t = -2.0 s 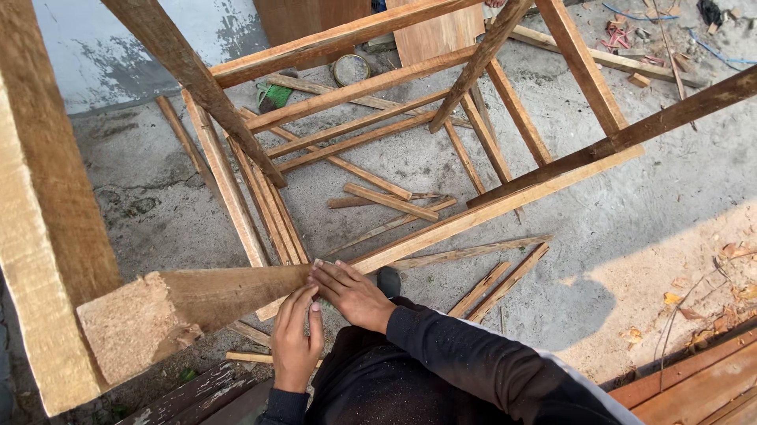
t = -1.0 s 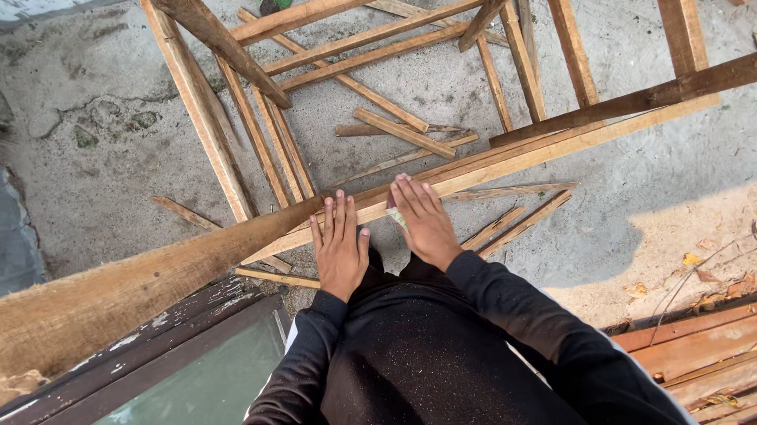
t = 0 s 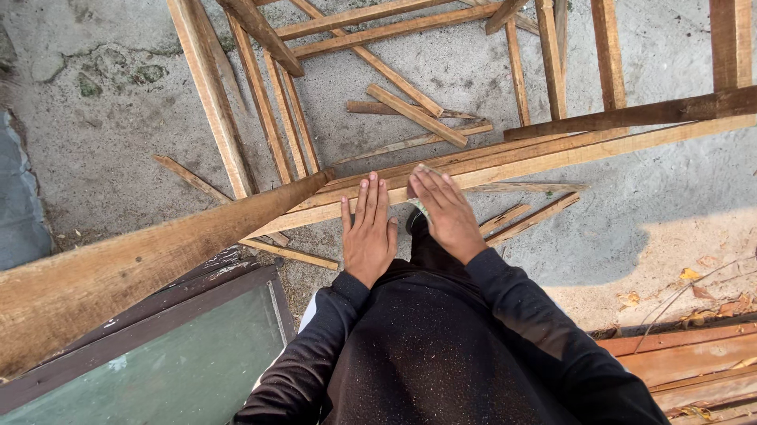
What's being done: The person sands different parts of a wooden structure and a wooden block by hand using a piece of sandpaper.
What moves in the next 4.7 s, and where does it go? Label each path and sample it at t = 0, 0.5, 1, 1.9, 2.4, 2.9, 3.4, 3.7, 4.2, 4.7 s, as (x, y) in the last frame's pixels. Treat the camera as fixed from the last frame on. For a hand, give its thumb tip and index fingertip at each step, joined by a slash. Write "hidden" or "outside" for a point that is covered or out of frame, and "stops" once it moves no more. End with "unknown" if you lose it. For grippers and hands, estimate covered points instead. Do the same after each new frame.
folded piece of sandpaper: (416, 189) (451, 179) (462, 171) (478, 160) (540, 146) (562, 143) (569, 143) (570, 148) (603, 155) outside
left hand: (391, 221)/(379, 182) (412, 216)/(398, 175) (410, 209)/(393, 169) (436, 203)/(434, 155) (500, 174)/(487, 141) (523, 179)/(519, 141) (541, 185)/(539, 146) (561, 177)/(542, 142) (607, 178)/(601, 145) outside
right hand: (429, 208)/(412, 175) (449, 196)/(448, 158) (452, 191)/(456, 155) (485, 190)/(469, 162) (529, 169)/(531, 144) (549, 172)/(551, 144) (574, 177)/(566, 147) (578, 174)/(563, 152) (620, 159)/(602, 142) outside

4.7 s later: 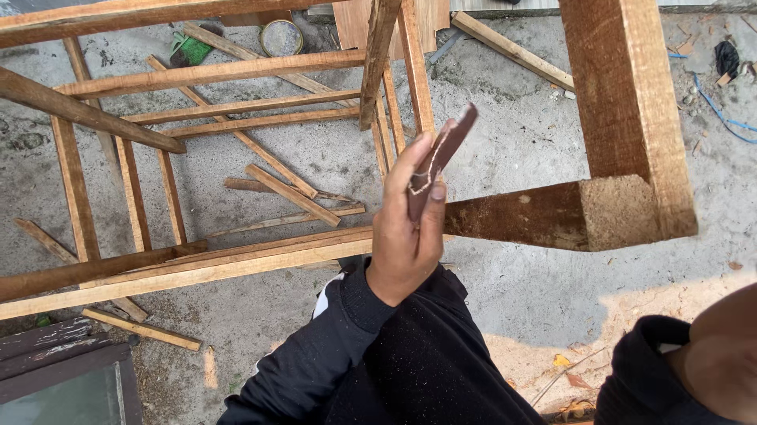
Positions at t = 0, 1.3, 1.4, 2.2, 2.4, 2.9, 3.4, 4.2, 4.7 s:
folded piece of sandpaper: (438, 159) (548, 198) (555, 199) (566, 210) (527, 209) (524, 203) (535, 192) (514, 191) (493, 217)
left hand: (442, 196)/(431, 159) (571, 237)/(525, 144) (571, 237)/(530, 140) (585, 253)/(552, 148) (545, 242)/(520, 164) (541, 235)/(511, 152) (553, 238)/(520, 149) (537, 239)/(502, 150) (505, 227)/(498, 205)
right hand: (673, 325)/(628, 257) (570, 226)/(568, 138) (599, 239)/(575, 141) (621, 260)/(590, 138) (582, 256)/(580, 139) (611, 252)/(589, 130) (611, 255)/(594, 134) (575, 255)/(583, 142) (532, 253)/(519, 217)

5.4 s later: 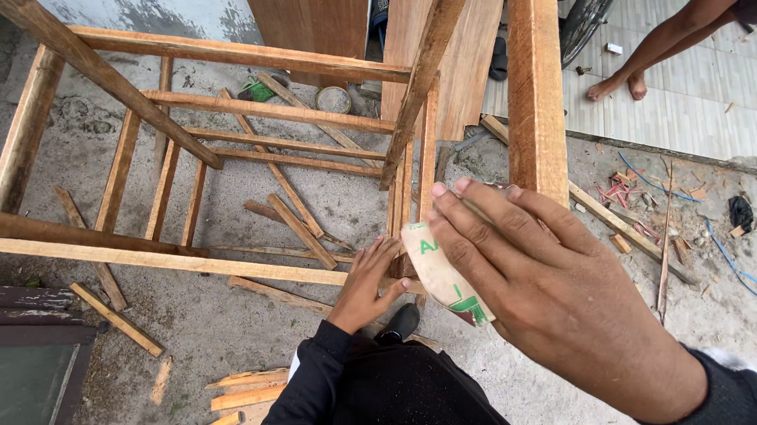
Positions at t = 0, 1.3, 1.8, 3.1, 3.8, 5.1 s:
folded piece of sandpaper: (450, 272) (483, 271) (471, 259) (471, 308) (464, 292) (515, 305)
left hand: (410, 281)/(398, 241) (392, 283)/(384, 252) (384, 281)/(382, 255) (381, 288)/(378, 246) (357, 288)/(349, 267) (410, 254)/(443, 189)
right hand: (484, 283)/(445, 232) (497, 298)/(454, 220) (486, 280)/(451, 214) (422, 302)/(431, 245) (427, 285)/(427, 247) (465, 289)/(479, 254)

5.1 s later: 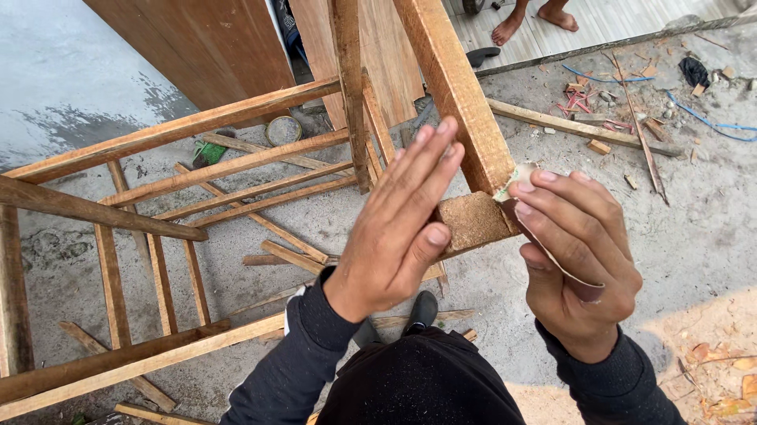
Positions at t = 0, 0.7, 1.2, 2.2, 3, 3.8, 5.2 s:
folded piece of sandpaper: (546, 236) (560, 147) (493, 149) hidden (410, 138) (333, 122) (355, 91)
left hand: (437, 231)/(441, 162) (541, 245)/(463, 182) (553, 239)/(489, 191) (511, 89)/(456, 91) (493, 66)/(438, 79) (401, 44)/(354, 92) (396, 47)/(364, 54)
right hand: (497, 241)/(497, 206) (600, 181)/(527, 152) (523, 206)/(469, 195) (444, 103)/(429, 119) (389, 95)/(422, 159) (329, 96)/(350, 157) (332, 64)/(374, 128)

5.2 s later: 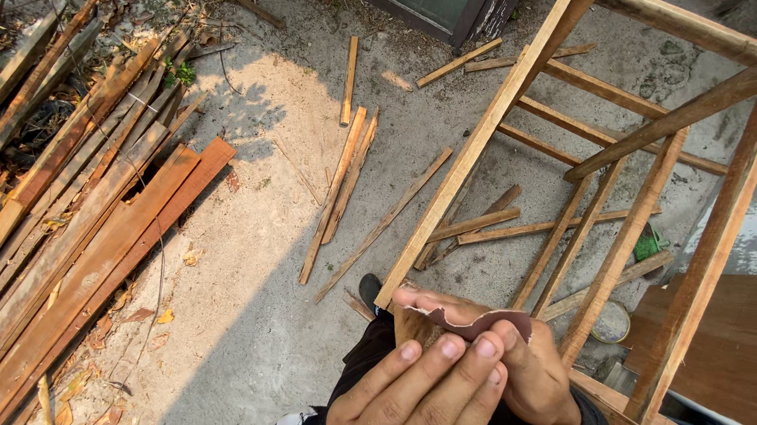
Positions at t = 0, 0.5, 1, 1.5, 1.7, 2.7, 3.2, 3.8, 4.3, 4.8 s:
folded piece of sandpaper: (471, 319) (446, 289) (475, 308) (439, 309) (404, 308) (301, 252) (299, 237) (318, 283) (327, 298) (335, 290)
left hand: (468, 403)/(495, 365) outside/(485, 354) outside/(464, 346) outside/(399, 384) outside/(360, 393) (218, 232)/(327, 179) (261, 208)/(287, 187) (228, 276)/(303, 199) (227, 283)/(311, 205) (177, 270)/(317, 222)
right hand: (513, 320)/(425, 303) (480, 301)/(416, 282) (505, 323)/(439, 288) (476, 340)/(410, 281) (449, 334)/(388, 284) (229, 259)/(286, 212) (252, 259)/(302, 215) (269, 293)/(318, 249) (271, 310)/(327, 263) (290, 316)/(342, 278)

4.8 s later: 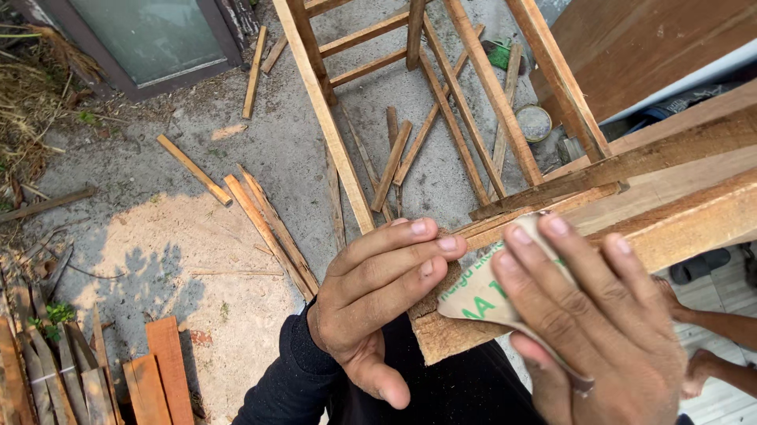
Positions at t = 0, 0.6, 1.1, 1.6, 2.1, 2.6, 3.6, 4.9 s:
folded piece of sandpaper: (509, 289) (402, 347) (425, 292) (451, 292) (482, 299) (463, 277) (450, 296) (452, 254)
left hand: (401, 415)/(436, 261) (278, 335)/(380, 277) (296, 322)/(387, 252) (319, 334)/(392, 241) (361, 336)/(412, 241) (354, 304)/(405, 224) (417, 323)/(391, 222) (376, 342)/(377, 287)
right hand: (511, 343)/(497, 277) (365, 373)/(385, 322) (400, 318)/(423, 271) (421, 332)/(439, 282) (450, 356)/(462, 290) (434, 336)/(437, 266) (416, 367)/(407, 295) (418, 310)/(423, 247)

